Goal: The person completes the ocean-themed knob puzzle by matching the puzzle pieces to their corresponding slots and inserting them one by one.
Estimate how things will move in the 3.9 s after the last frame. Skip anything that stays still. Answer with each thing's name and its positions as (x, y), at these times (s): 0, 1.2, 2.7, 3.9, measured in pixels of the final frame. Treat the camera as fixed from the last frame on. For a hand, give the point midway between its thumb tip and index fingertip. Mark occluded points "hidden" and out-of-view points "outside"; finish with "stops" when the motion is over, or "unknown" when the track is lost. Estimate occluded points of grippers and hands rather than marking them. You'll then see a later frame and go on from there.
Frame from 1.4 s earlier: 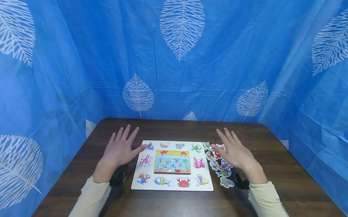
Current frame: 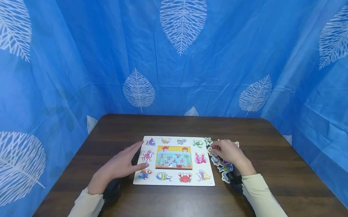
orange shrimp puzzle piece: (212, 151) (211, 152) (201, 147) (178, 143)
left hand: (146, 154) (144, 170) (144, 170) unknown
right hand: (212, 151) (211, 153) (201, 147) (177, 144)

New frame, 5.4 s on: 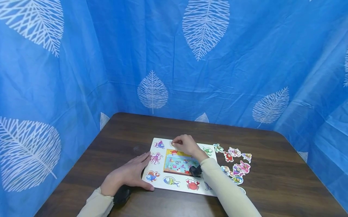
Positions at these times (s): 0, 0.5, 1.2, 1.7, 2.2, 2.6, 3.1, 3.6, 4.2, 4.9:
right hand: (173, 145) (174, 144) (182, 144) (188, 144) (193, 142) (201, 140) (211, 139) (219, 141) (220, 148) (221, 147)

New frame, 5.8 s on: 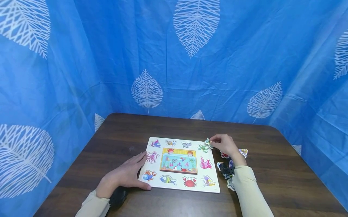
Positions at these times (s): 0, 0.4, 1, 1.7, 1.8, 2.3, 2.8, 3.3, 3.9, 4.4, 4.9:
red crab puzzle piece: (225, 156) (225, 156) (225, 156) (225, 156) (225, 156) (225, 156) (225, 156) (225, 156) (225, 153) (224, 153) (218, 152)
right hand: (212, 143) (209, 144) (205, 147) (204, 148) (204, 148) (208, 145) (214, 143) (220, 147) (225, 153) (225, 154) (218, 152)

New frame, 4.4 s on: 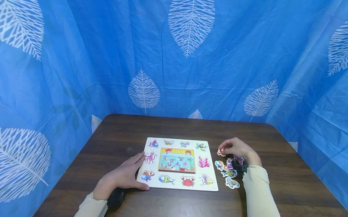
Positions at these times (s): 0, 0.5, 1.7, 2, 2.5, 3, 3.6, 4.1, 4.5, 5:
red crab puzzle piece: (221, 151) (216, 151) (196, 164) (190, 171) (187, 179) stops
right hand: (223, 152) (216, 151) (197, 166) (192, 173) (188, 181) (187, 184) (188, 181) (198, 169) (209, 157) (224, 144)

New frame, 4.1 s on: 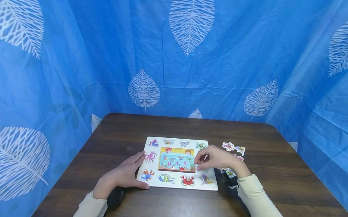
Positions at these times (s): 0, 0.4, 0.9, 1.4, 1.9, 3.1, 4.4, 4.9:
yellow and purple fish puzzle piece: (240, 149) (240, 149) (240, 149) (240, 149) (240, 149) (239, 148) (221, 151) (210, 161)
right hand: (198, 169) (209, 157) (224, 144) (236, 137) (242, 142) (243, 149) (225, 153) (215, 164)

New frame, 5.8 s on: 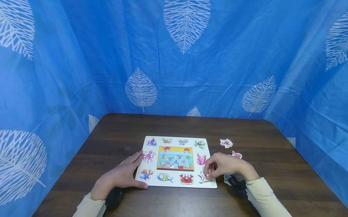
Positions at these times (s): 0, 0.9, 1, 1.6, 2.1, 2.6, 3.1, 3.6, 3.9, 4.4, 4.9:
pink coral puzzle piece: (237, 156) (237, 156) (237, 156) (237, 156) (237, 156) (237, 156) (236, 157) (235, 156) (234, 154) (232, 150) (228, 150)
right hand: (209, 179) (209, 175) (210, 171) (225, 151) (234, 153) (238, 157) (238, 158) (237, 157) (237, 155) (234, 153) (229, 153)

